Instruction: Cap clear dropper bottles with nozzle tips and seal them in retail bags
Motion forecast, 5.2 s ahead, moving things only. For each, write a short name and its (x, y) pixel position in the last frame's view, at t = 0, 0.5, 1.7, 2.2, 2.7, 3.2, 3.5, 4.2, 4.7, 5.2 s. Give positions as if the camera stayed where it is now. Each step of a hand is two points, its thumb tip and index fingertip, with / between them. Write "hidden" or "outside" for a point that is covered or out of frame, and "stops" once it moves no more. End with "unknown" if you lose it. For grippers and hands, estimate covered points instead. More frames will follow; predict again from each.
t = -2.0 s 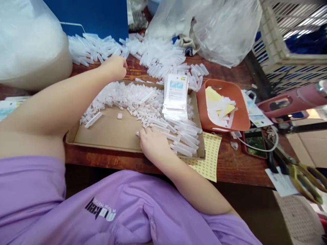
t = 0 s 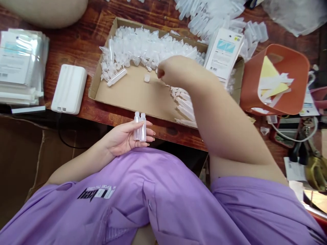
clear dropper bottle: (143, 128) (153, 130) (159, 133) (162, 136) (164, 138) (164, 141) (165, 136) (153, 131) (165, 140) (165, 141)
clear dropper bottle: (136, 127) (147, 128) (153, 132) (156, 130) (158, 132) (158, 138) (158, 131) (147, 127) (160, 135) (159, 135)
small nozzle tip: hidden hidden (165, 126) (170, 122) (171, 126) (172, 123) (173, 121) (159, 117) hidden hidden
small nozzle tip: hidden hidden hidden (176, 95) (166, 120) (165, 129) (163, 118) (151, 115) (170, 128) (169, 128)
clear bottle cap: (147, 78) (147, 78) (147, 78) (147, 78) (147, 78) (147, 78) (147, 78) (165, 107) (173, 135) (173, 136)
left hand: (143, 125)/(151, 126) (153, 126)/(160, 127) (167, 137)/(161, 140) (171, 136)/(171, 137) (172, 138)/(169, 141) (174, 143)/(167, 147) (175, 137)/(172, 139) (161, 132)/(161, 132) (174, 145)/(164, 149) (173, 146)/(162, 149)
right hand: (165, 79)/(159, 79) (170, 87)/(169, 89) (164, 126)/(164, 126) (174, 98)/(174, 99) (164, 119)/(168, 117) (163, 131)/(164, 131) (161, 100)/(163, 104) (162, 111)/(161, 103) (172, 136)/(173, 133) (172, 139)/(168, 137)

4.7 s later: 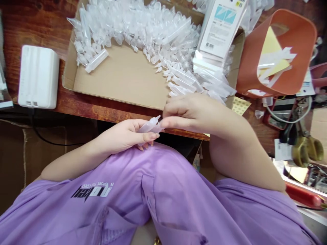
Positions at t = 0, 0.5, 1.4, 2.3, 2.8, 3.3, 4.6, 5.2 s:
clear dropper bottle: (153, 131) (152, 133) (140, 126) (143, 139) (149, 146) (151, 146) (247, 114) (237, 110)
clear dropper bottle: (147, 127) (146, 127) (133, 121) (141, 127) (147, 133) (148, 135) (236, 110) (228, 107)
small nozzle tip: (158, 118) (156, 118) (142, 112) hidden hidden hidden hidden hidden
clear bottle cap: (161, 125) (161, 127) (150, 118) (159, 123) (166, 133) (166, 135) (273, 94) (254, 94)
clear bottle cap: hidden hidden hidden (152, 110) (156, 120) (157, 123) (255, 90) (239, 90)
retail bag with printed card: (223, 24) (223, 24) (223, 24) (223, 24) (223, 24) (223, 24) (223, 24) outside
left hand: (162, 137)/(152, 141) (160, 138)/(150, 141) (150, 131)/(141, 136) (156, 133)/(161, 138) (164, 140)/(166, 146) (167, 142)/(165, 149) (256, 13)/(227, 36) outside
right hand: (158, 127)/(162, 124) (159, 131)/(157, 128) (149, 124)/(144, 122) (156, 109)/(150, 108) (150, 126)/(150, 125) (154, 129)/(155, 130) (240, 124)/(206, 127) (234, 122)/(204, 127)

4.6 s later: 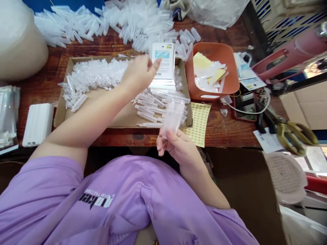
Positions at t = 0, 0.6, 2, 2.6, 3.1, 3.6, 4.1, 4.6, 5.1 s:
clear dropper bottle: (176, 121) (177, 118) (141, 140) (137, 139) hidden hidden hidden hidden hidden
clear dropper bottle: (168, 120) (170, 118) (134, 143) (130, 142) hidden hidden hidden hidden hidden
retail bag with printed card: (163, 61) (167, 36) (124, 105) (119, 116) (117, 113) (121, 123) (121, 120) (118, 126) (119, 133)
white adhesive liner strip: hidden (161, 84) (140, 143) (138, 149) (136, 155) (139, 157) (139, 158) (139, 159) (124, 174)
left hand: (162, 62)/(159, 72) (161, 40)/(160, 46) (126, 120)/(131, 110) (122, 123)/(129, 114) (128, 130)/(129, 123) (126, 129)/(129, 124) (112, 119)/(125, 120) (115, 134)/(125, 133) (121, 148)/(126, 137)
right hand: (166, 131)/(159, 136) (170, 129)/(162, 136) (135, 153)/(138, 161) (130, 151)/(135, 120) (135, 124)/(143, 125) (143, 128)/(142, 126) (138, 126)/(135, 120) (138, 134)/(135, 129) (127, 163)/(129, 137)

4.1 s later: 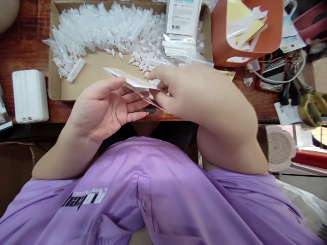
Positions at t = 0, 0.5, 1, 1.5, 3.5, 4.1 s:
retail bag with printed card: (135, 82) (130, 92) (131, 102) (130, 96) (135, 94) (138, 93)
white adhesive liner strip: (157, 129) (158, 130) (140, 147) (138, 140) hidden (247, 27)
left hand: (125, 78)/(144, 78) (130, 99)/(144, 97) (135, 119)/(140, 106) (135, 115)/(139, 104) (135, 124)/(139, 109) (138, 116)/(140, 109)
right hand: (157, 91)/(150, 86) (154, 103)/(148, 99) (141, 137)/(141, 108) (140, 128)/(137, 102) unknown

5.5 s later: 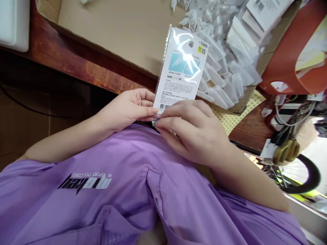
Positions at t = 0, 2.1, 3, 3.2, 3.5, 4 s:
retail bag with printed card: (181, 71) (182, 70) (170, 81) (168, 83) (164, 85) (163, 114)
left hand: (165, 112)/(162, 103) (158, 104)/(154, 101) (158, 120)/(159, 115) (159, 114)/(156, 115) (161, 115)/(157, 115) (193, 100)/(177, 99)

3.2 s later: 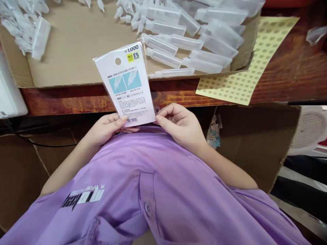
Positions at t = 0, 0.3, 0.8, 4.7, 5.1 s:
retail bag with printed card: (127, 86) (123, 90) (135, 116) hidden hidden
left hand: (132, 118)/(136, 117) (136, 117)/(139, 117) (149, 93)/(138, 98) unknown
right hand: (152, 119)/(159, 120) (153, 119)/(157, 120) (157, 118)/(160, 122) outside unknown

